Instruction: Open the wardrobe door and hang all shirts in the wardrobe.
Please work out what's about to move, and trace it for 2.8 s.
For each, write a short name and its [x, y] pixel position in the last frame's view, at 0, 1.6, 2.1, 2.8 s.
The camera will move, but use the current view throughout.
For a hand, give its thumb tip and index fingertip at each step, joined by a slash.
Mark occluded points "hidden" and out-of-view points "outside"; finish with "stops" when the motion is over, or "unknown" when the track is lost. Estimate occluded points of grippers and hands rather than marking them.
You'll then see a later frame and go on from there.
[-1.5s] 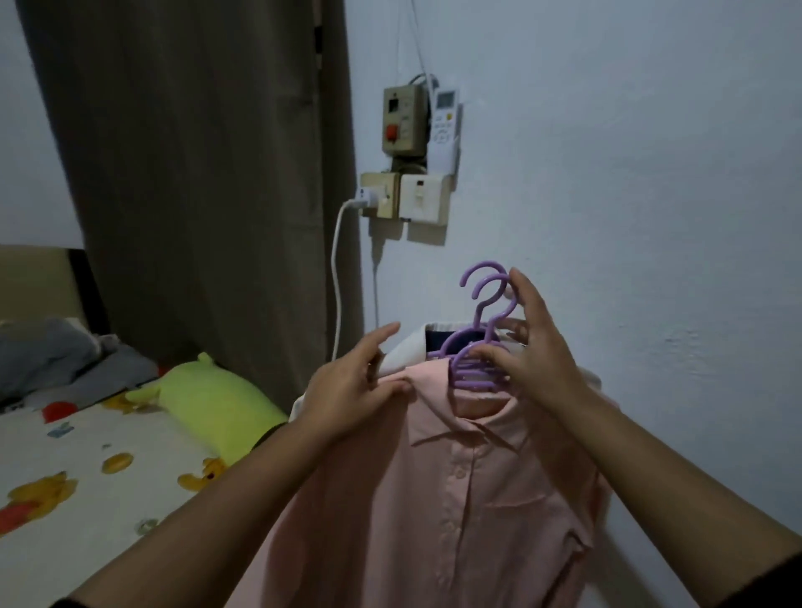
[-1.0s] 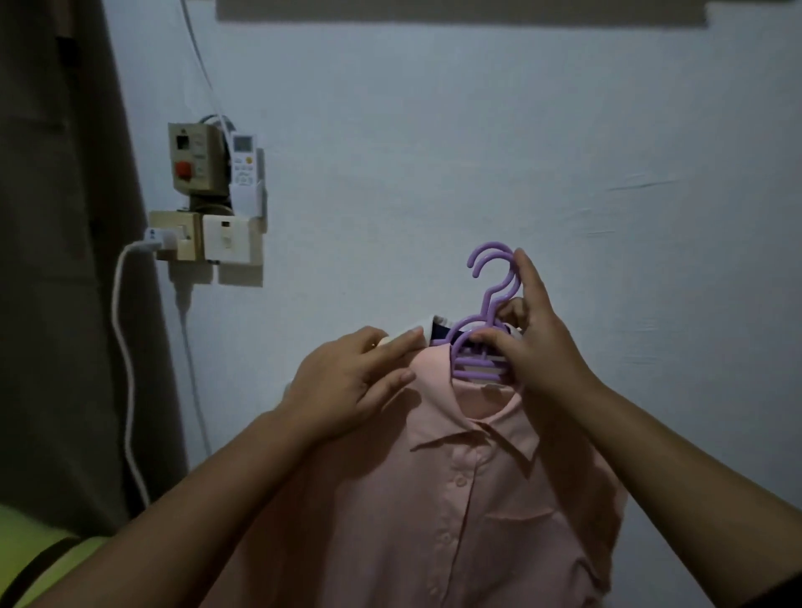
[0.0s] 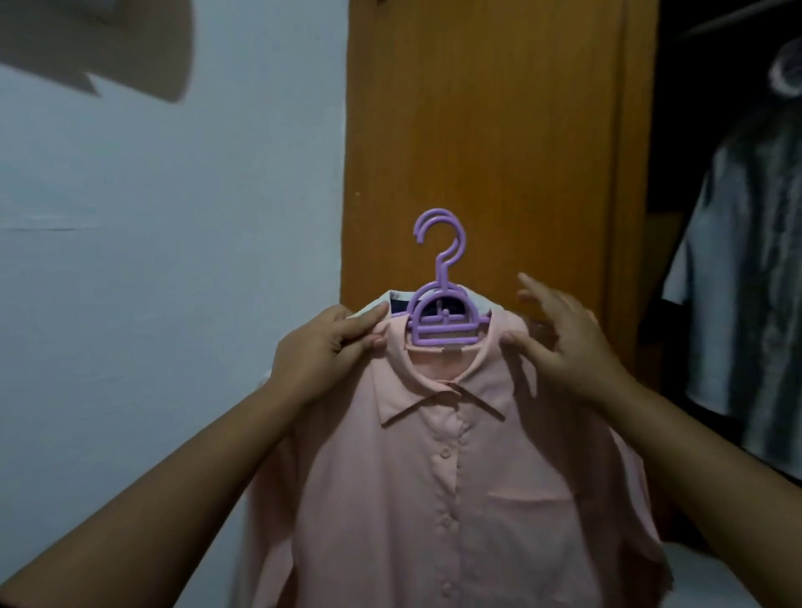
pink shirt on purple hanger: [449, 476] [656, 331] [755, 312] outside
white shirt with navy collar trim on hanger: [395, 302] [608, 196] [488, 246] [561, 312]
left hand: [387, 333]/[381, 290] [601, 181]/[578, 207] [595, 172]/[585, 168] [600, 163]/[573, 158]
right hand: [497, 326]/[519, 268] [741, 260]/[749, 188] outside outside

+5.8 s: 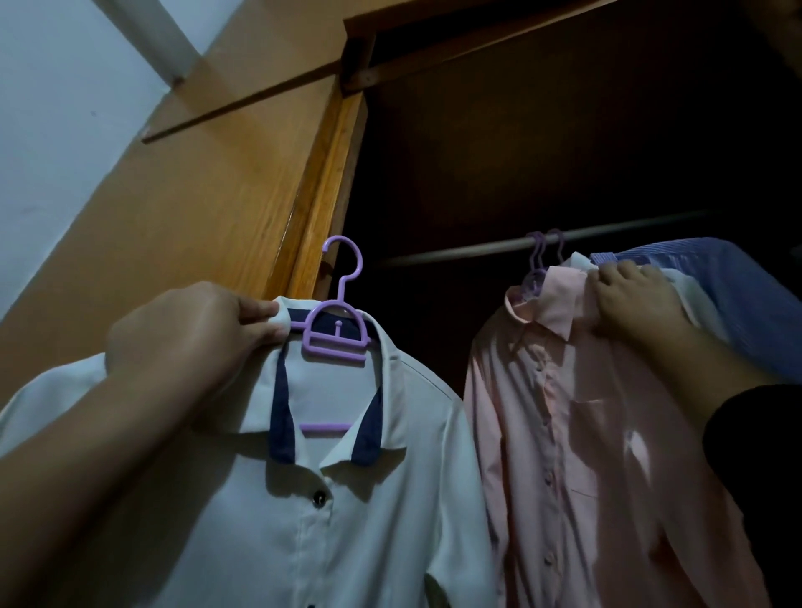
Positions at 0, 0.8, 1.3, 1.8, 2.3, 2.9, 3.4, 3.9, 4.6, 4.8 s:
pink shirt on purple hanger: [589, 451] [644, 318] stops
white shirt with navy collar trim on hanger: [313, 501] [279, 575] [342, 596] [498, 525] [438, 482] [466, 435] [502, 455] [537, 475] outside outside
left hand: [279, 324]/[270, 308] [294, 337]/[293, 320] [306, 348]/[304, 296] [312, 379]/[283, 299] [287, 409]/[266, 298] [271, 416]/[246, 292] unknown
right hand: [590, 319]/[592, 267] [457, 464]/[459, 356] [514, 444]/[523, 354] [617, 429]/[621, 350] [515, 366]/[535, 314] [524, 298]/[524, 289] unknown

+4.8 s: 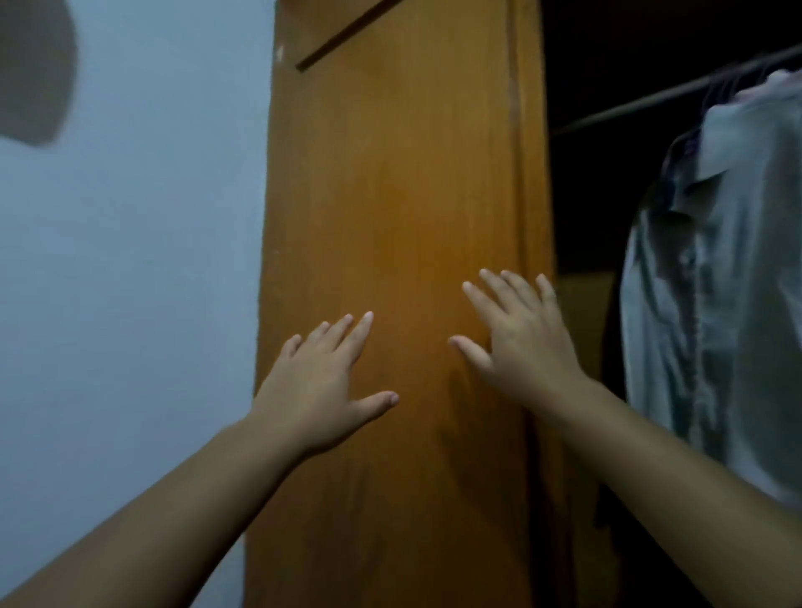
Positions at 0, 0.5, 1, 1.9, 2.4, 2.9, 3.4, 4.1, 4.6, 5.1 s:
left hand: [403, 385]/[372, 298] outside unknown
right hand: [447, 331]/[464, 271] outside/[17, 503] unknown

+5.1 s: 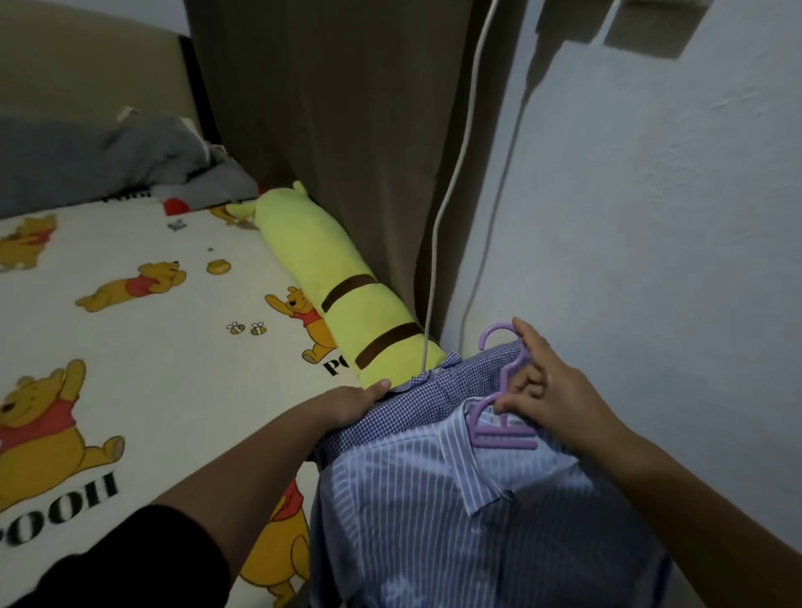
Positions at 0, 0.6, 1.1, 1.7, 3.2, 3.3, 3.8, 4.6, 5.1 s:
light blue striped shirt on purple hanger: [482, 533] [477, 515] [498, 545] outside hidden hidden hidden hidden hidden
blue checked shirt on purple hanger: [414, 401] [414, 370] hidden hidden hidden hidden hidden hidden hidden
left hand: [390, 378]/[373, 398] [390, 335]/[383, 311] [458, 347]/[455, 269] outside unknown
right hand: [493, 398]/[509, 315] [486, 373]/[508, 287] [557, 314]/[625, 213] unknown

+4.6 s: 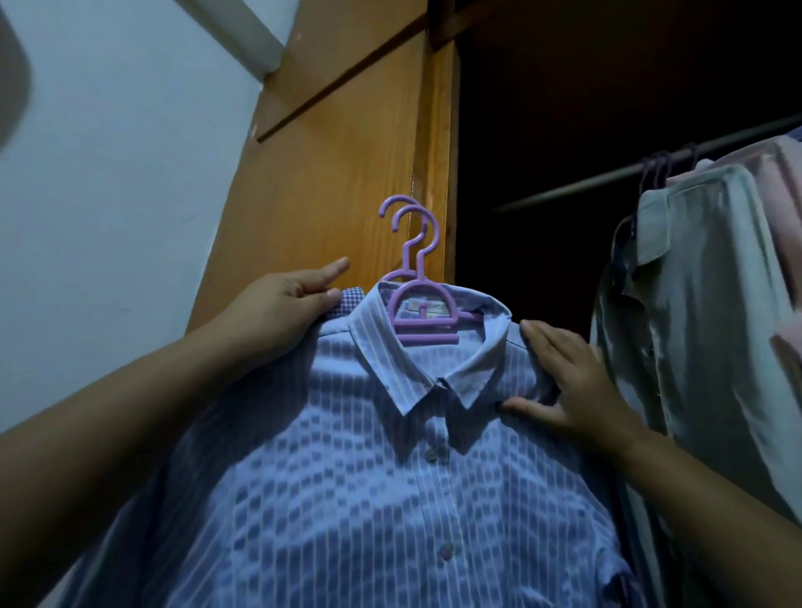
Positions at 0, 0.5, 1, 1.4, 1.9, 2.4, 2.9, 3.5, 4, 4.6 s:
light blue striped shirt on purple hanger: [420, 483] [477, 469] [619, 441] [668, 422] [645, 408] [642, 411] [659, 410] [732, 397] [715, 374] [674, 328]
blue checked shirt on purple hanger: [348, 302] [178, 508] [293, 435] [308, 427] [299, 418] [294, 425] [312, 419] [352, 410] [407, 401] [454, 358]
left hand: [339, 287]/[348, 252] [336, 297]/[357, 267] [339, 261]/[339, 243] [353, 253]/[351, 235] [352, 262]/[354, 225] [372, 332]/[351, 227] [366, 331]/[347, 223] [381, 313]/[362, 192] [395, 324]/[384, 206] [431, 303]/[427, 192]
right hand: [504, 392]/[522, 318] [591, 384]/[611, 313] [725, 329]/[751, 236] [778, 282]/outside [764, 292]/outside [757, 302]/outside [770, 281]/outside outside [713, 210]/[723, 159] [668, 210]/[669, 191]

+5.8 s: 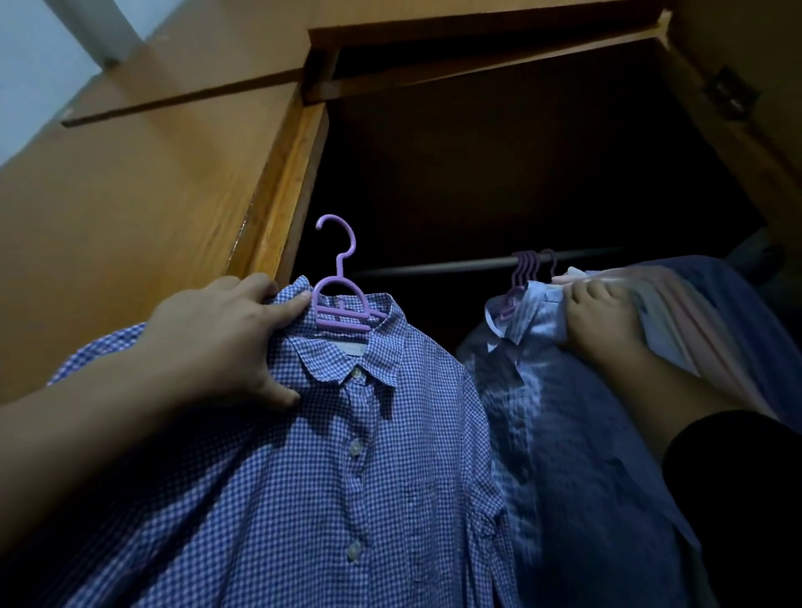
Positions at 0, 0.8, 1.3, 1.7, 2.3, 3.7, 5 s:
light blue striped shirt on purple hanger: [570, 451] [749, 561] stops
blue checked shirt on purple hanger: [332, 476] [380, 517] [412, 521] [479, 501] [476, 497] [471, 458] outside
left hand: [315, 399]/[323, 279] [345, 417]/[341, 299] [358, 427]/[368, 287] [419, 389]/[389, 265] [303, 390]/[297, 302] [283, 375]/[274, 284] outside/[359, 420]
right hand: [574, 341]/[585, 305] [481, 441]/[489, 327] [524, 417]/[535, 320] [579, 387]/[591, 306] [531, 357]/[562, 302] [508, 314]/[514, 292] [495, 592]/[574, 413]

